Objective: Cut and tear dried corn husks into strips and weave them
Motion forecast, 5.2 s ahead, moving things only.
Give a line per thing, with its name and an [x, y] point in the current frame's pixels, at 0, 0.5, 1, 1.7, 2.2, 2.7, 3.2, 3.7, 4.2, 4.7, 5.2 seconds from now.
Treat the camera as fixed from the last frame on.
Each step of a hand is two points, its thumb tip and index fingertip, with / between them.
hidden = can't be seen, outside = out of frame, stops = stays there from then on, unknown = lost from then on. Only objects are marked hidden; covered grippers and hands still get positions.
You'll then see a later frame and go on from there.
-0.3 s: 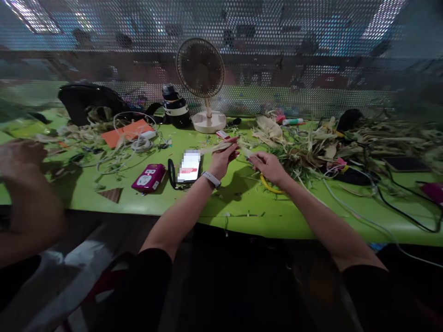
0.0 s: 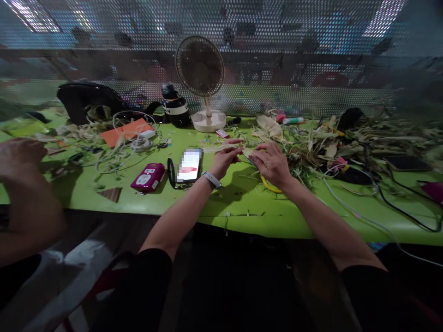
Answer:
pale corn husk strip weave: [242, 148] [255, 160] [257, 161] [258, 162] [257, 161] [254, 162] [248, 156] [254, 165] [258, 165] [253, 161] [247, 159]
left hand: [246, 148]/[243, 143] [255, 164]/[256, 161] [258, 164]/[256, 160] [259, 164]/[257, 162] [256, 162]/[253, 161] [254, 159]/[249, 161] [248, 152]/[244, 155] [255, 166]/[251, 167] [257, 166]/[256, 164] [258, 162]/[251, 164] [251, 155]/[244, 159]
right hand: [251, 157]/[249, 158] [261, 144]/[260, 150] [262, 145]/[262, 150] [261, 143]/[263, 152] [260, 145]/[264, 153] [255, 147]/[260, 152] [255, 163]/[258, 162] [259, 145]/[260, 151] [262, 143]/[265, 149] [253, 153]/[260, 154] [256, 161]/[257, 144]

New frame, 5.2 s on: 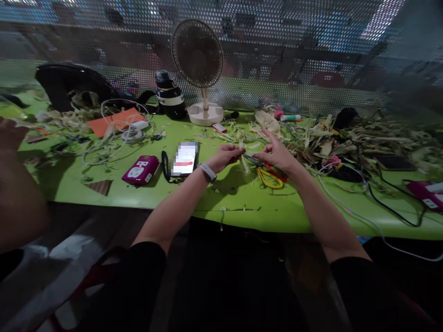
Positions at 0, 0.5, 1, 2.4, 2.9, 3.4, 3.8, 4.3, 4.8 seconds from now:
pale corn husk strip weave: [244, 155] [247, 167] [254, 157] [256, 156] [254, 151] [254, 160] [256, 158] [250, 149] [247, 148]
left hand: [248, 151]/[241, 154] [253, 168]/[247, 166] [253, 156]/[245, 150] [252, 153]/[247, 151] [248, 149]/[245, 149] [248, 149]/[245, 152] [251, 144]/[245, 151] [245, 146]/[240, 150] [244, 146]/[240, 153]
right hand: [253, 156]/[254, 139] [249, 154]/[249, 157] [255, 145]/[256, 148] [257, 145]/[257, 148] [258, 144]/[257, 147] [253, 146]/[254, 150] [259, 142]/[258, 148] [253, 143]/[259, 142] [255, 150]/[255, 141]

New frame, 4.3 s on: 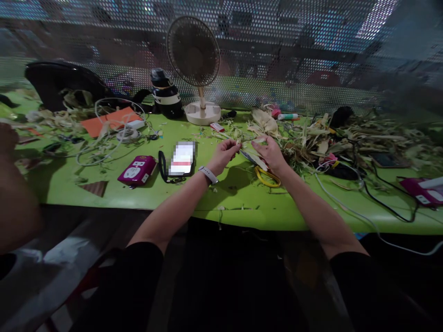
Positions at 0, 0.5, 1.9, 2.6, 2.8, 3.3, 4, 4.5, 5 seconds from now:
pale corn husk strip weave: [248, 148] [245, 147] [247, 157] [247, 153] [248, 155] [258, 168] [252, 158] [254, 157] [250, 149]
left hand: [243, 145]/[238, 149] [242, 145]/[238, 152] [253, 156]/[242, 151] [253, 156]/[244, 152] [254, 161]/[247, 158] [259, 178]/[258, 176] [256, 159]/[254, 164] [250, 150]/[252, 154] [249, 149]/[247, 150]
right hand: [250, 142]/[257, 141] [253, 149]/[253, 140] [251, 154]/[254, 157] [246, 150]/[253, 146] [245, 151]/[250, 150] [247, 149]/[252, 152] [248, 147]/[251, 150] [256, 138]/[255, 153] [254, 143]/[258, 148]

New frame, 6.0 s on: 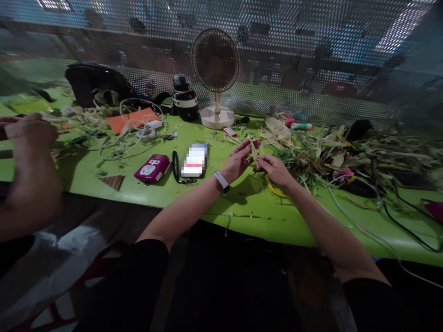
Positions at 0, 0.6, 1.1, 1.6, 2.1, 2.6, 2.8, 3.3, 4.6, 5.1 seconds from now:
pale corn husk strip weave: [253, 151] [255, 151] [257, 152] [256, 152] [252, 156] [253, 158] [256, 155] [257, 156] [267, 169] [260, 157]
left hand: [252, 146]/[251, 140] [253, 147]/[250, 144] [254, 148]/[250, 146] [251, 147]/[250, 145] [253, 145]/[251, 144] [247, 145]/[252, 146] [251, 145]/[255, 146] [258, 147]/[255, 150] [271, 170]/[268, 177] [255, 146]/[260, 151]
right hand: [255, 159]/[257, 165] [257, 161]/[258, 155] [258, 160]/[256, 156] [260, 157]/[258, 156] [253, 168]/[255, 171] [259, 162]/[261, 161] [260, 156]/[262, 151] [262, 156]/[263, 160] [262, 150]/[259, 158] [275, 146]/[273, 152]

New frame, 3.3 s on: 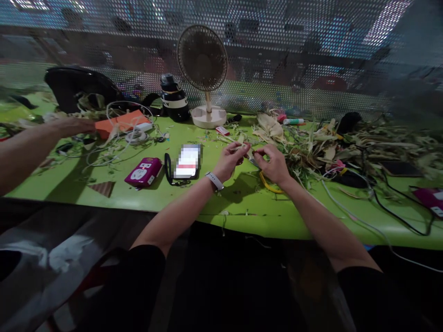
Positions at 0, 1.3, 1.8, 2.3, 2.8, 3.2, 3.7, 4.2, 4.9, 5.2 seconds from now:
pale corn husk strip weave: [250, 154] [260, 166] [252, 155] [252, 159] [250, 146] [245, 155] [246, 156] [245, 149] [249, 152] [250, 154]
left hand: [250, 145]/[248, 148] [264, 167]/[262, 174] [247, 144]/[252, 149] [250, 146]/[251, 148] [246, 143]/[250, 144] [253, 149]/[254, 146] [251, 147]/[253, 146] [250, 144]/[255, 145] [252, 144]/[253, 146] [251, 149]/[247, 149]
right hand: [255, 154]/[256, 158] [254, 148]/[251, 156] [266, 142]/[266, 149] [253, 157]/[252, 160] [258, 148]/[260, 149] [245, 165]/[246, 169] [244, 171]/[250, 176] [257, 156]/[258, 150] [252, 158]/[255, 157] [251, 159]/[256, 156]

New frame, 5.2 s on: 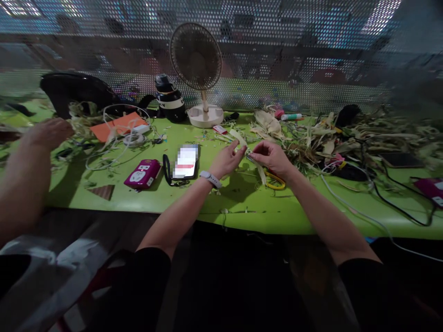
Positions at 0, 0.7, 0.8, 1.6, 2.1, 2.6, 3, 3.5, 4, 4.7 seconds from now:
pale corn husk strip weave: [248, 151] [249, 152] [250, 152] [250, 155] [249, 154] [248, 155] [257, 163] [256, 155] [247, 143] [247, 149]
left hand: [249, 147]/[244, 146] [249, 147]/[249, 151] [251, 150]/[250, 152] [249, 151]/[251, 152] [251, 152]/[251, 147] [252, 154]/[250, 153] [258, 168]/[253, 168] [260, 165]/[256, 168] [251, 148]/[254, 150] [249, 145]/[249, 146]
right hand: [248, 157]/[254, 153] [255, 150]/[255, 145] [254, 149]/[255, 146] [270, 132]/[272, 134] [241, 163]/[245, 170] [247, 158]/[251, 166] [254, 142]/[258, 154] [252, 146]/[251, 151] [266, 135]/[267, 137] [240, 160]/[241, 159]

